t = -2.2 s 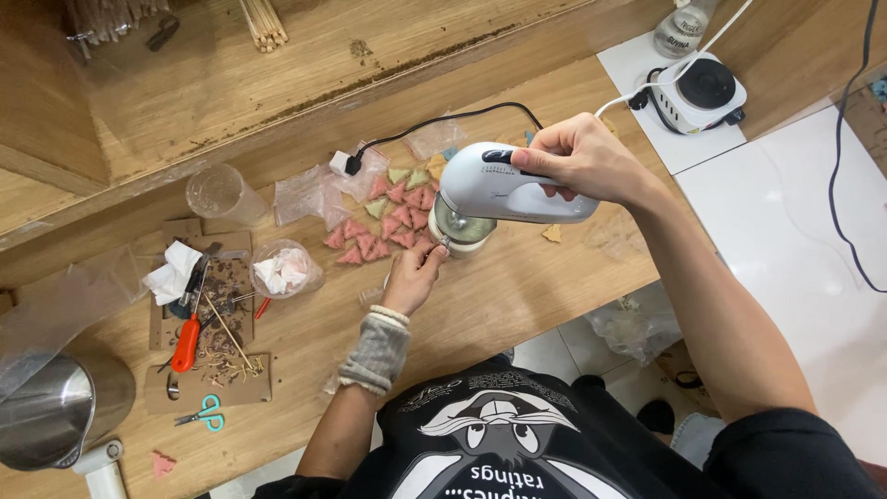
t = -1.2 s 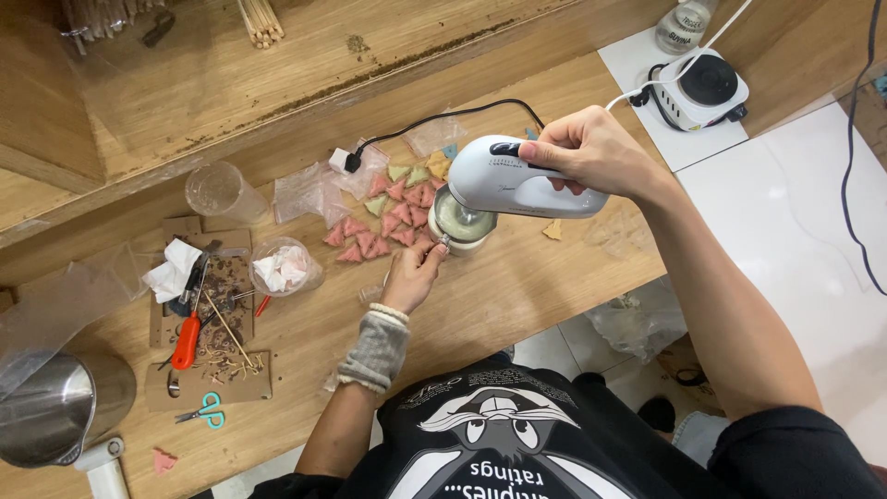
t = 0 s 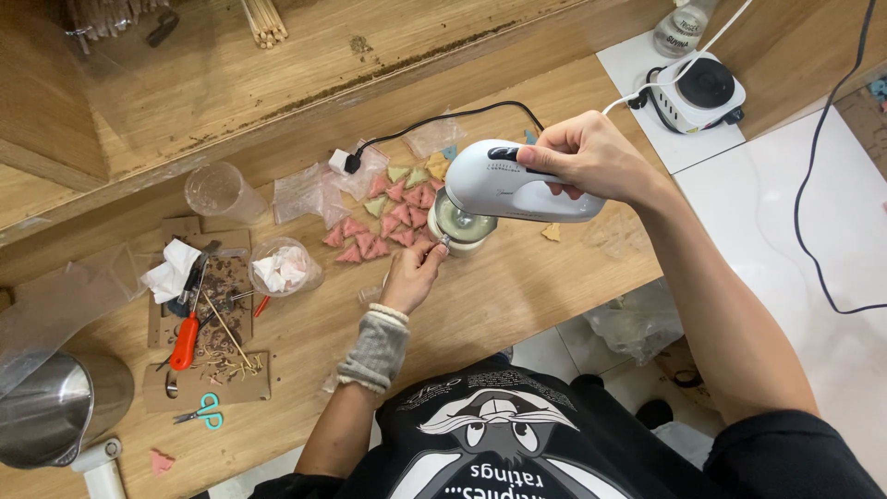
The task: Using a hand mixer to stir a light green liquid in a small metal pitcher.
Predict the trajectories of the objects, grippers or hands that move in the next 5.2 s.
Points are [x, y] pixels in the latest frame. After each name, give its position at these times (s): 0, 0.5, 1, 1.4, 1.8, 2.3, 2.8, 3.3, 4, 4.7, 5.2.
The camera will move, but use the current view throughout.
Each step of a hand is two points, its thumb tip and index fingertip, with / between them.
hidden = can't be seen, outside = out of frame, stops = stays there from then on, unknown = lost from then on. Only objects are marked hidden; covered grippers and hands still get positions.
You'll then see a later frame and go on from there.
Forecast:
white electric hand mixer: [518, 182] [516, 182] [515, 182] [517, 175] [523, 181] [521, 180] [524, 179] [532, 178] [593, 142] [566, 160] [549, 187]
right hand: [520, 153]/[548, 183] [518, 152]/[544, 184] [514, 152]/[542, 181] [515, 147]/[544, 176] [521, 152]/[548, 180] [519, 145]/[540, 176] [531, 142]/[552, 175] [543, 139]/[554, 171] [648, 86]/[647, 137] [601, 107]/[598, 150] [566, 144]/[581, 182]

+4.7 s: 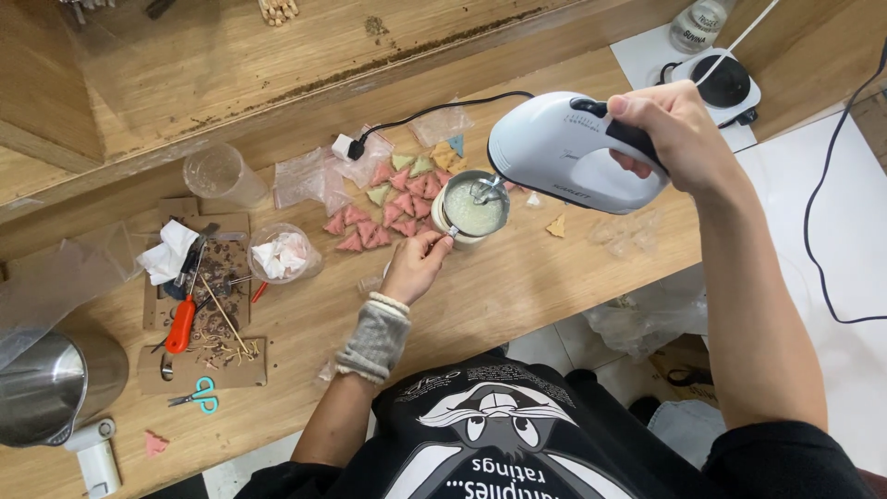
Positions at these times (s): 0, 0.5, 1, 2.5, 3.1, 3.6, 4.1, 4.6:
white electric hand mixer: [577, 151] [558, 178] [545, 167] [546, 160] [561, 170] [560, 180] [594, 176] [596, 174]
left hand: [449, 240]/[447, 246] [454, 242]/[453, 245] [456, 240]/[455, 244] [453, 237]/[451, 246] [457, 246]/[456, 252] [455, 249]/[452, 257] [438, 254]/[435, 267] [431, 253]/[424, 250]
right hand: [615, 98]/[609, 143] [577, 135]/[591, 175] [567, 122]/[575, 161] [572, 117]/[590, 161] [566, 155]/[593, 170] [585, 142]/[612, 180] [638, 133]/[643, 174] [668, 141]/[656, 183]

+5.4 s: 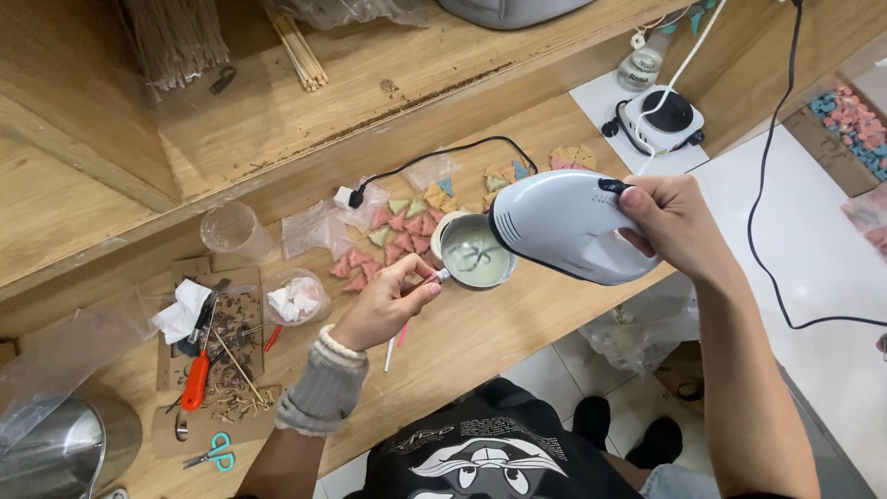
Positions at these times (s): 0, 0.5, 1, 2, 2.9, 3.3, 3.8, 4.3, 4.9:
white electric hand mixer: [574, 225] [587, 220] [551, 214] [565, 208] [653, 158] [617, 181] [547, 212] [560, 213] [556, 218]
left hand: [436, 286]/[431, 286] [438, 297]/[431, 296] [441, 293]/[434, 293] [441, 295]/[437, 293] [440, 293]/[435, 290] [441, 290]/[436, 283] [452, 301]/[448, 300] stops
right hand: [627, 188]/[622, 227] [625, 178]/[630, 213] [579, 187]/[591, 215] [576, 171]/[594, 200] [760, 111]/[696, 157] [713, 145]/[682, 187] [561, 188]/[589, 207] [567, 184]/[592, 208] [565, 185]/[587, 214]

